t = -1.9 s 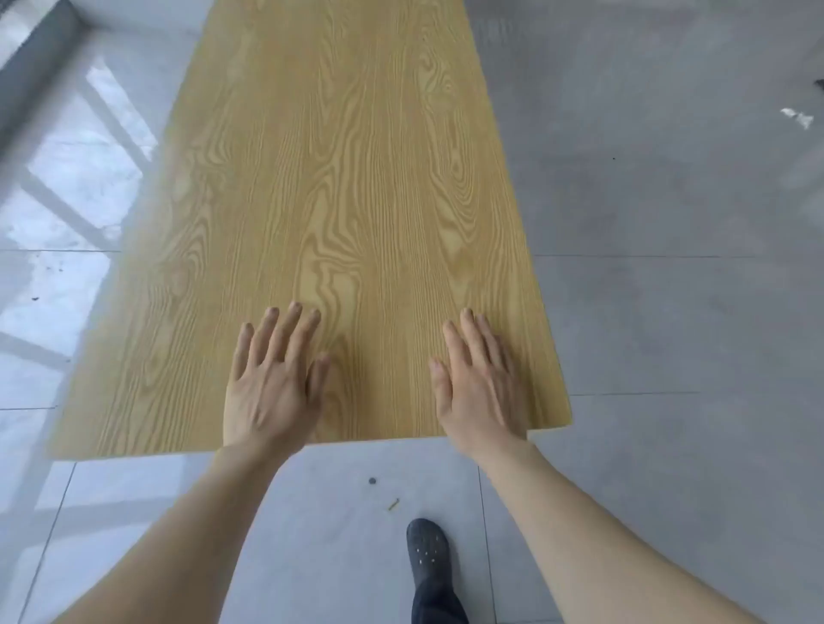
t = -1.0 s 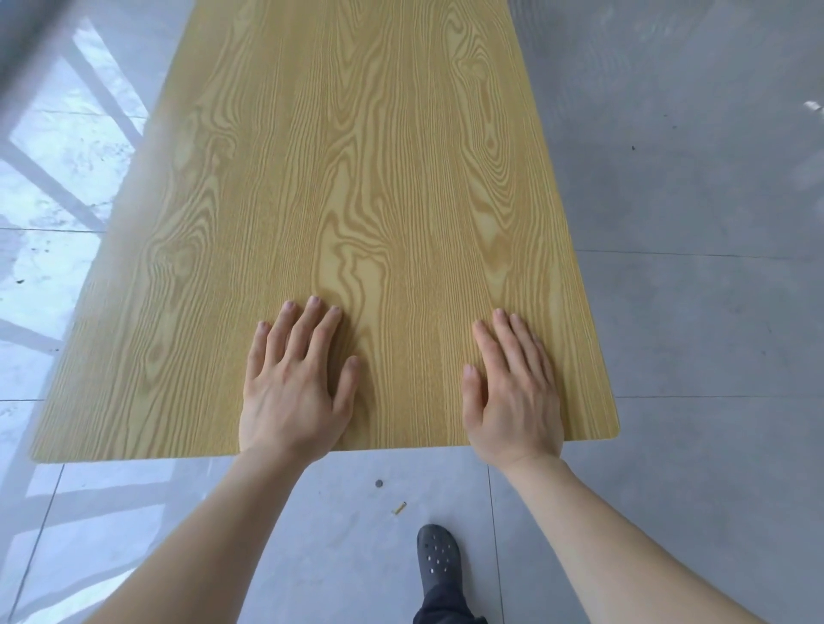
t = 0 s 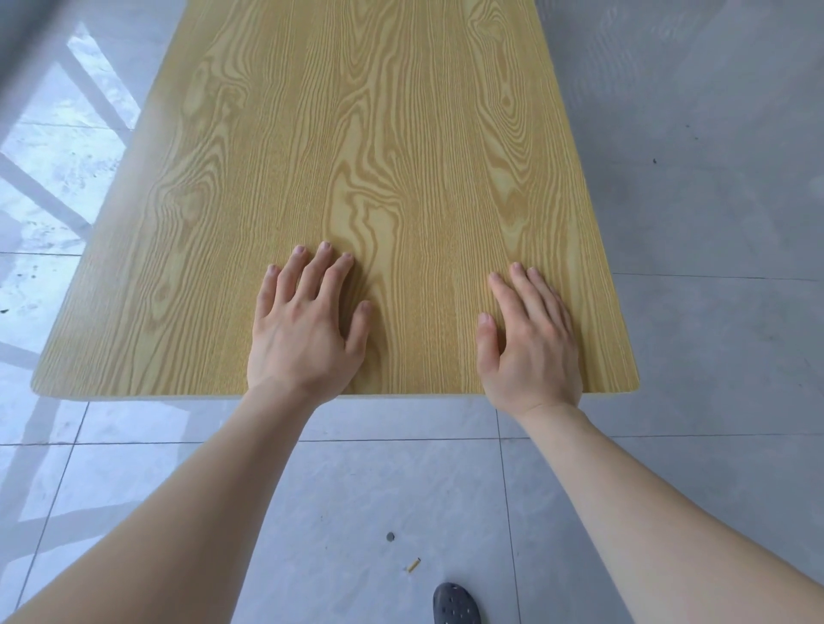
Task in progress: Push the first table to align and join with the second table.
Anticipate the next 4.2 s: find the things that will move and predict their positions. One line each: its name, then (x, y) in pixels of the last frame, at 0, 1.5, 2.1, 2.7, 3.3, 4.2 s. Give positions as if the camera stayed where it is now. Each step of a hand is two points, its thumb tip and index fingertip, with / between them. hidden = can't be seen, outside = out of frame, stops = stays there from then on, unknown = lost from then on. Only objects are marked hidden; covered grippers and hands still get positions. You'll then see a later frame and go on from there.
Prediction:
light wood-grain rectangular table: (355, 135) (340, 93) (340, 93) (340, 93) (340, 93) hidden
left hand: (361, 301)/(341, 257) (370, 286)/(344, 269) (729, 45)/(649, 67) outside outside outside
right hand: (492, 312)/(501, 274) (494, 306)/(495, 279) outside/(803, 109) outside outside outside

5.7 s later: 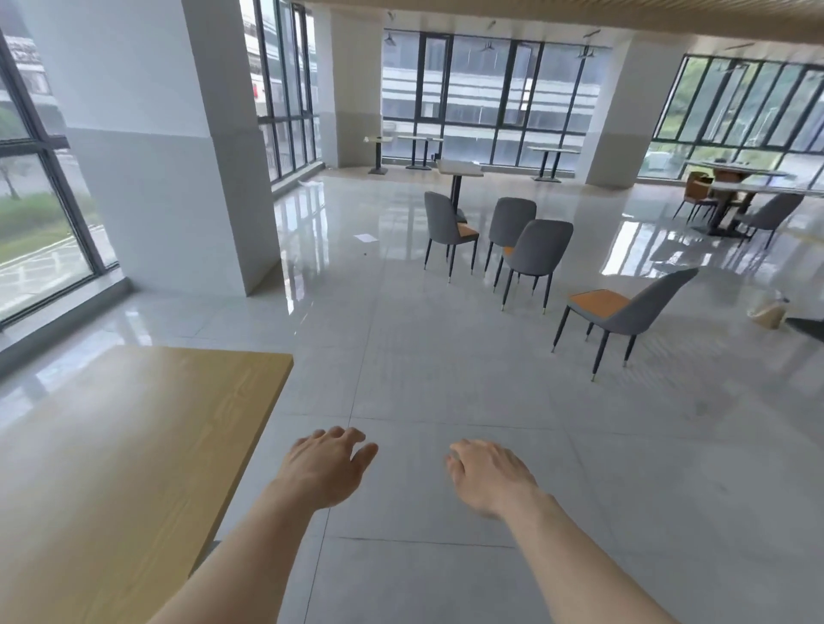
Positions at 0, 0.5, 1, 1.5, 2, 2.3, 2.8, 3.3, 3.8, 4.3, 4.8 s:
light wood-grain rectangular table: (116, 470) (116, 470) (116, 470) (116, 470) (116, 470) (116, 470) (116, 470) (116, 470) (129, 473) (114, 490) (90, 521)
left hand: (373, 440)/(364, 429) (384, 289)/(377, 292) (331, 250)/(325, 256) (250, 228)/(244, 236) (161, 246)/(149, 259) (143, 286)/(133, 306) (203, 342)/(201, 364) (224, 367)/(222, 384) (223, 373)/(220, 387) (216, 385)/(212, 401) (204, 406)/(199, 424)
right hand: (451, 453)/(459, 462) (427, 299)/(432, 309) (365, 252)/(372, 260) (284, 224)/(289, 231) (177, 232)/(177, 241) (134, 268)/(128, 279) (168, 333)/(160, 348) (185, 364)/(172, 375) (182, 367)/(168, 379) (174, 379)/(159, 393) (160, 399)/(142, 414)

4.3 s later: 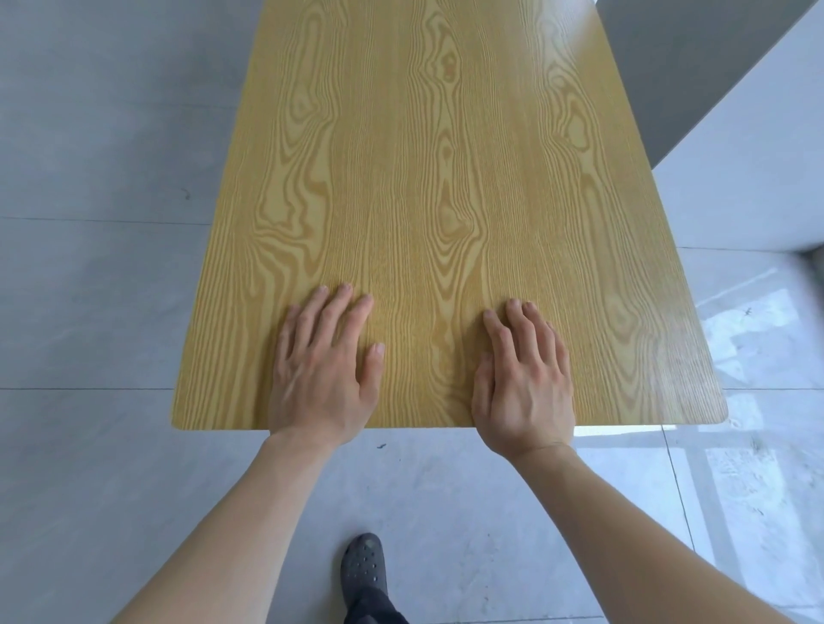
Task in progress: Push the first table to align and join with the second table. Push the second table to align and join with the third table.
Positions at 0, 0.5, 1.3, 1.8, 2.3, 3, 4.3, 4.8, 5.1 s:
light wood-grain rectangular table: (438, 167) (434, 133) (433, 106) (433, 73) outside stops
left hand: (373, 342)/(361, 298) (368, 276)/(357, 239) (371, 227)/(361, 196) (379, 234)/(364, 195) (386, 171)/(363, 147) outside outside outside outside
right hand: (493, 355)/(498, 316) (480, 291)/(487, 257) (475, 242)/(480, 213) (471, 244)/(478, 213) (514, 205)/(511, 197) outside outside outside outside

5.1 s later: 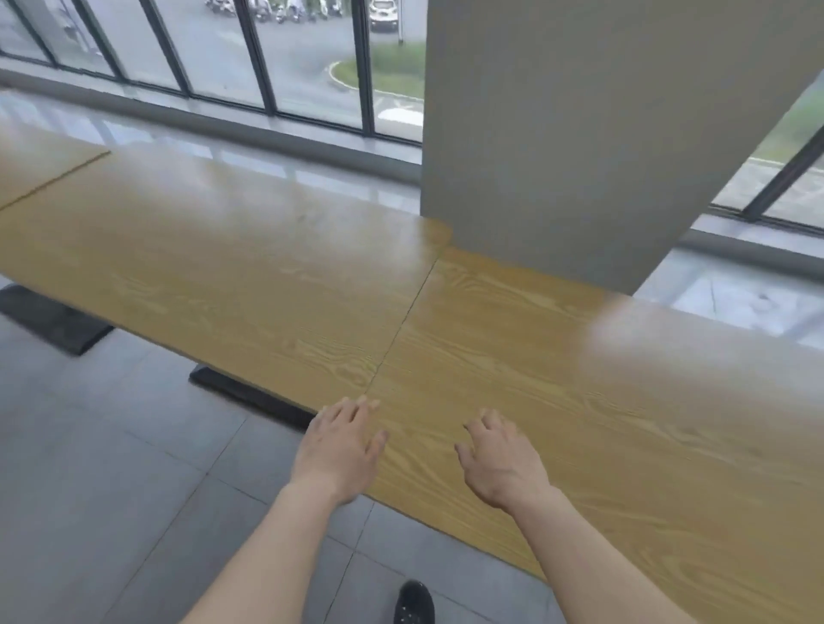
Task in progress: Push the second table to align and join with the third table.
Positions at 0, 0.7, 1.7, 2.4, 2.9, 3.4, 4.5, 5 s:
light wood-grain rectangular table: (618, 431) (583, 423) (599, 406) (628, 446) (628, 446) (598, 411) (569, 354) (574, 375)
left hand: (384, 424)/(376, 393) (426, 456)/(430, 420) (445, 410)/(452, 381) (501, 278)/(502, 258) (529, 244)/(530, 231) (535, 248)/(514, 254) (498, 250)/(493, 242) (469, 339)/(464, 316)
right hand: (459, 436)/(468, 416) (479, 481)/(503, 450) (494, 436)/(520, 414) (567, 313)/(587, 304) (574, 258)/(596, 258) (563, 256)/(578, 283) (534, 267)/(551, 265) (509, 368)/(527, 360)

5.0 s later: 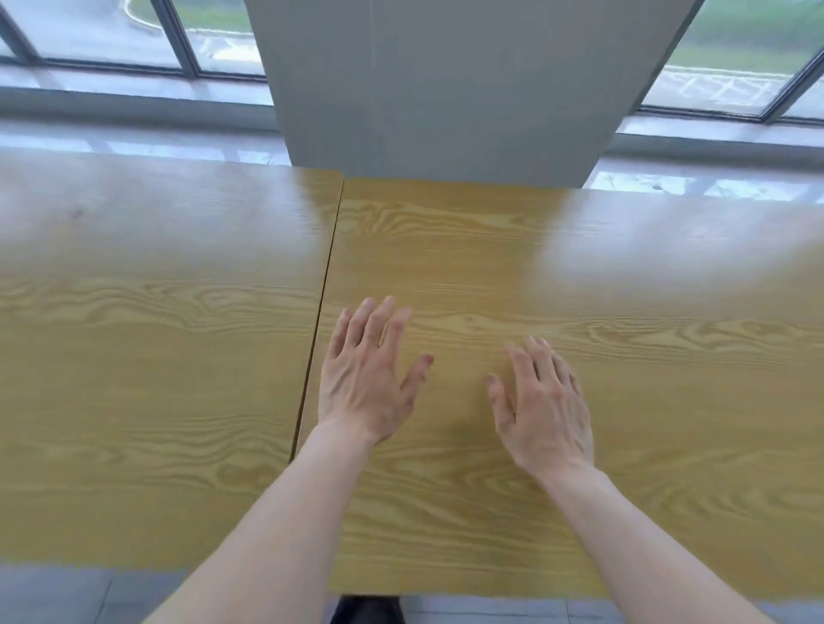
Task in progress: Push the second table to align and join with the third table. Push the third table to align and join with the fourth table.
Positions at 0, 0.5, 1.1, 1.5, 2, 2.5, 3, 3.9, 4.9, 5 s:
light wood-grain rectangular table: (592, 360) (569, 367) (561, 357) (559, 358) (565, 353) (565, 353) (565, 353) (565, 353) (565, 353) hidden
left hand: (426, 353)/(403, 312) (426, 478)/(403, 415) (422, 470)/(399, 408) (424, 465)/(401, 403) (423, 464)/(401, 402) (424, 466)/(401, 404) (413, 485)/(397, 428) unknown
right hand: (495, 376)/(512, 350) (494, 478)/(525, 429) (489, 471)/(523, 423) (489, 466)/(522, 417) (488, 464)/(521, 416) (490, 467)/(521, 419) (518, 513)/(530, 467) unknown

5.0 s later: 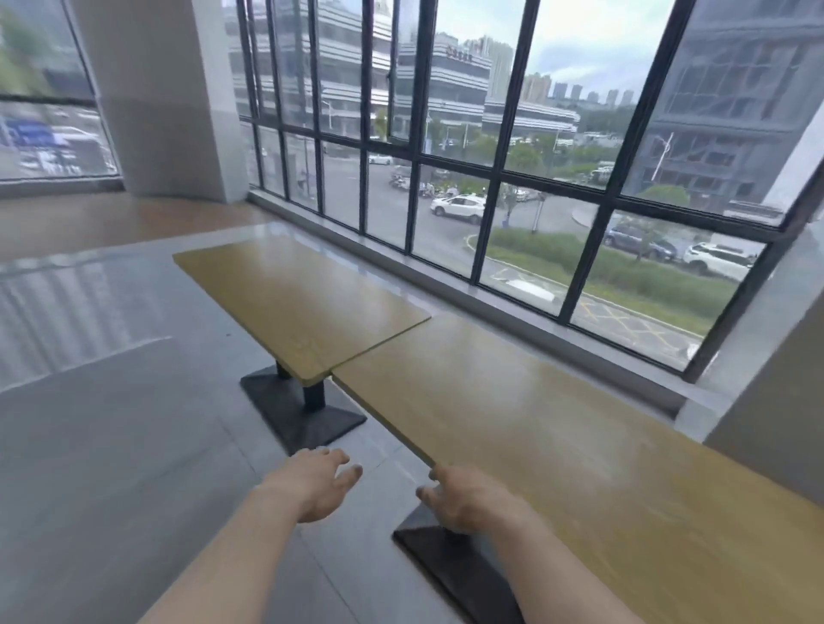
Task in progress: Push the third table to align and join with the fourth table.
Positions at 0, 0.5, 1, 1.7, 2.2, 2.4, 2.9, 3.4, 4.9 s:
light wood-grain rectangular table: (299, 295) (299, 295) (299, 295) (299, 295) (299, 295) (299, 295) (308, 305) (315, 302) (317, 294)
left hand: (359, 460)/(349, 451) (262, 348)/(256, 353) (214, 292)/(213, 299) (244, 277)/(249, 281) (274, 296)/(287, 295) (277, 313)/(291, 308) (277, 313)/(291, 310) (288, 310)/(301, 306) (301, 299)/(310, 301)
right hand: (419, 484)/(432, 474) (304, 358)/(316, 361) (247, 305)/(262, 311) (267, 292)/(275, 302) (297, 317)/(312, 318) (296, 333)/(312, 331) (297, 336)/(313, 333) (310, 330)/(325, 328) (321, 317)/(335, 321)

